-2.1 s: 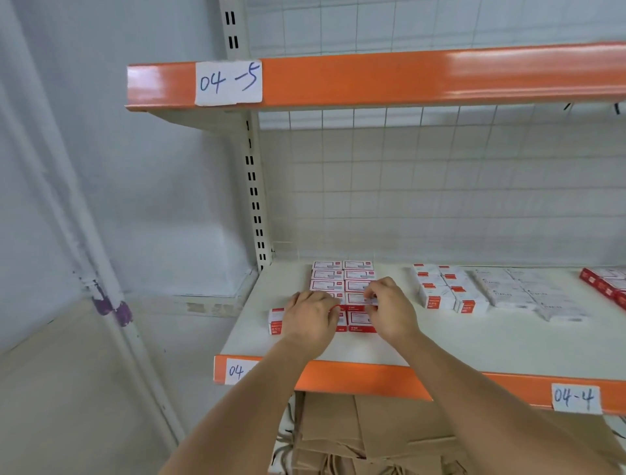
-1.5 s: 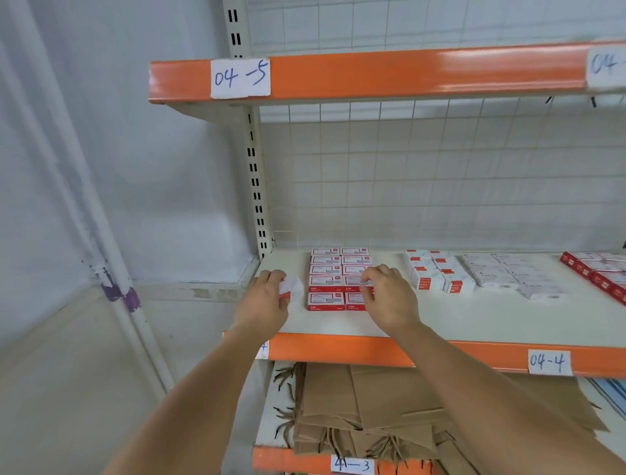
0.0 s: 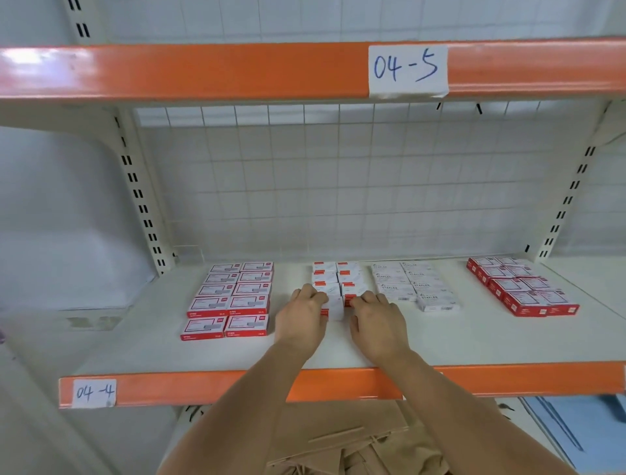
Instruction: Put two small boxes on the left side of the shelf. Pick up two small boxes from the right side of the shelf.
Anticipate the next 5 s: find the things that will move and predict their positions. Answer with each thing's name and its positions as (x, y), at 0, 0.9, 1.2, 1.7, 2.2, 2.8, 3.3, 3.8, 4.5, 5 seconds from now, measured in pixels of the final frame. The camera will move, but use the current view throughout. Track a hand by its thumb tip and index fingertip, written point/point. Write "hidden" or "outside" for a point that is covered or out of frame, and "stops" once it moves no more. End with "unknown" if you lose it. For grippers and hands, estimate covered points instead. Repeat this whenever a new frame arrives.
left hand: (323, 307)/(326, 290) (346, 298)/(339, 282) (442, 327)/(429, 308) outside outside outside outside outside outside outside
right hand: (353, 306)/(351, 300) (365, 309)/(367, 287) (471, 335)/(488, 312) outside outside outside outside outside outside outside

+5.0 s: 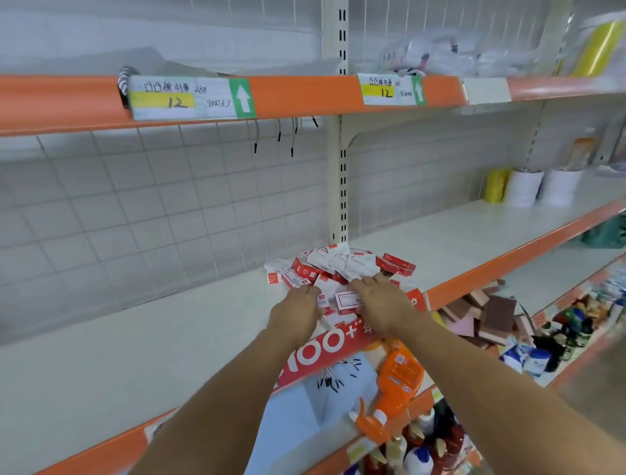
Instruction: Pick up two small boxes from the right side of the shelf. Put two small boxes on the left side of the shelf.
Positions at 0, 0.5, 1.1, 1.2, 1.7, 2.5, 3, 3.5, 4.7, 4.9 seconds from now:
flat red and white box: (321, 302) (251, 340) outside outside hidden hidden hidden hidden hidden hidden
flat red and white box: (347, 301) (286, 317) outside outside hidden hidden hidden hidden hidden hidden
left hand: (321, 303)/(319, 289) (243, 334)/(243, 314) outside outside unknown
right hand: (355, 303)/(348, 279) (300, 321)/(284, 300) (64, 467)/(28, 447) outside unknown

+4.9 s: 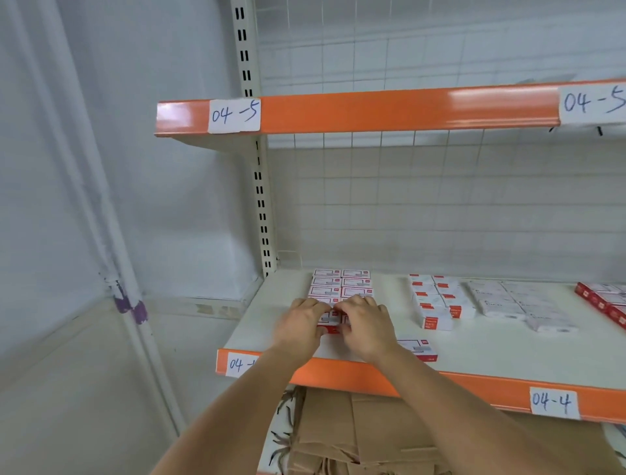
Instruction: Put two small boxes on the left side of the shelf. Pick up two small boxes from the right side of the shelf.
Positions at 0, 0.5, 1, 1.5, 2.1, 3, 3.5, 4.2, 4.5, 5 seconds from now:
flat red and white box: (330, 318) (327, 319) (330, 319) (326, 316) (327, 315) (358, 335) hidden hidden hidden hidden
flat red and white box: (418, 350) (398, 350) (396, 337) (359, 319) (358, 321) (358, 321) hidden hidden hidden hidden
left hand: (324, 321)/(331, 299) (319, 318)/(328, 301) (317, 319)/(329, 300) (321, 319)/(329, 303) (338, 314)/(336, 298) outside outside outside outside outside
right hand: (341, 315)/(334, 297) (400, 332)/(391, 312) (398, 344)/(397, 322) (365, 322)/(364, 298) (373, 324)/(386, 305) outside outside outside outside outside

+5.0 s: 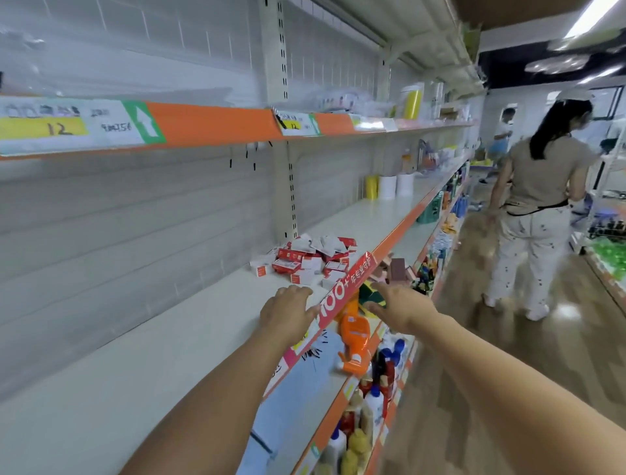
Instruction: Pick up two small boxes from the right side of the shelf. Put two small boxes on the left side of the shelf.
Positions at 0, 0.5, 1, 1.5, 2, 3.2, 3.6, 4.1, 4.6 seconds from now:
small white printed box: hidden hidden hidden (322, 251) (274, 293) hidden hidden hidden hidden
small white printed box: hidden hidden (331, 247) (333, 240) (291, 280) outside hidden hidden hidden
left hand: (318, 302)/(310, 286) (322, 255)/(318, 236) (331, 249)/(331, 226) (322, 252)/(318, 239) (275, 295)/(264, 288) unknown
right hand: (363, 300)/(371, 282) (351, 254)/(346, 239) (334, 248)/(330, 239) (344, 245)/(334, 233) (304, 278)/(287, 270) outside unknown

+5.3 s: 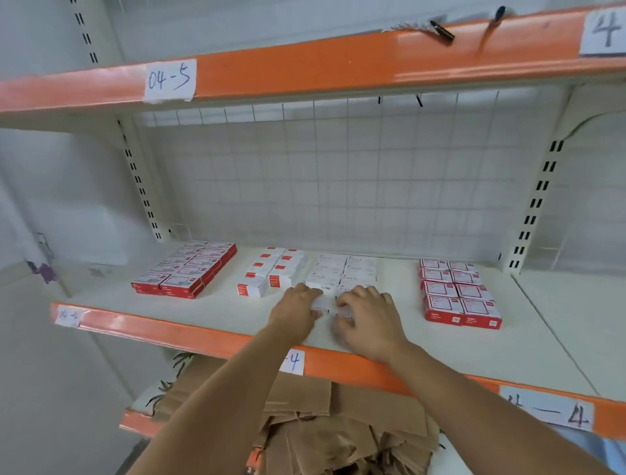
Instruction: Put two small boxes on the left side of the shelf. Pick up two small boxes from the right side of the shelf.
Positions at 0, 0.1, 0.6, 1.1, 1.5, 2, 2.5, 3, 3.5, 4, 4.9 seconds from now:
small white printed box: (320, 304) (320, 299) (305, 306) (320, 304) (323, 303) (319, 307) (318, 311) (323, 309) (318, 306) (313, 303) (313, 303)
small white printed box: (344, 311) (342, 309) (321, 308) (341, 321) (350, 321) (342, 316) (331, 312) (349, 296) (355, 292) (355, 292) hidden
left hand: (319, 305)/(319, 282) (317, 305)/(317, 275) (298, 305)/(300, 291) (312, 298)/(315, 294) (325, 305)/(321, 282) (299, 301)/(318, 284) (316, 308)/(325, 296) (311, 301)/(320, 288) (346, 291)/(348, 287) (570, 399)/(537, 371) outside
right hand: (336, 311)/(336, 298) (337, 304)/(335, 294) (328, 313)/(324, 294) (348, 312)/(345, 298) (359, 329)/(355, 305) (348, 322)/(346, 303) (339, 313)/(324, 306) (356, 311)/(352, 292) (405, 311)/(419, 299) outside outside

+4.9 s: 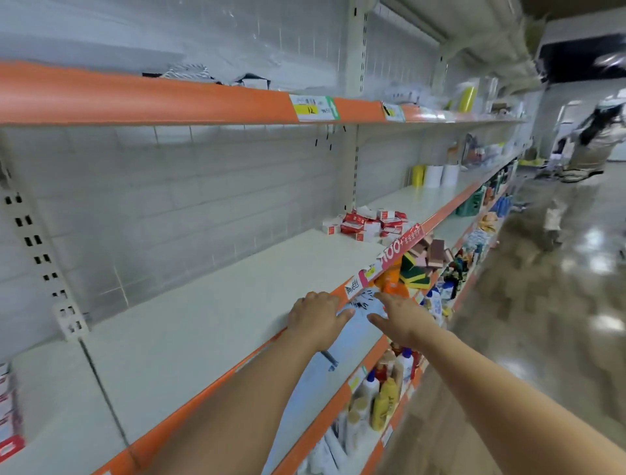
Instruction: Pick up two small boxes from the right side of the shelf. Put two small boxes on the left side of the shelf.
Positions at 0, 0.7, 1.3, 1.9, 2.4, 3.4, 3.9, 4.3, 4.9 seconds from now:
small white box with orange mark: hidden (394, 233) (392, 235) (386, 239) (375, 232) (310, 364) outside outside outside
small red box with white label: hidden (398, 224) (393, 226) (388, 228) (380, 227) (303, 332) outside outside outside
left hand: (350, 308)/(338, 303) (378, 245)/(372, 239) (388, 232)/(386, 236) (388, 241)/(381, 233) (372, 239)/(364, 228) (303, 379)/(275, 366) outside outside outside
right hand: (366, 312)/(373, 291) (407, 242)/(409, 239) (396, 229)/(397, 235) (384, 225)/(388, 228) (379, 227)/(378, 222) (315, 326)/(296, 327) (227, 460)/(193, 461) (114, 472)/(83, 462) outside

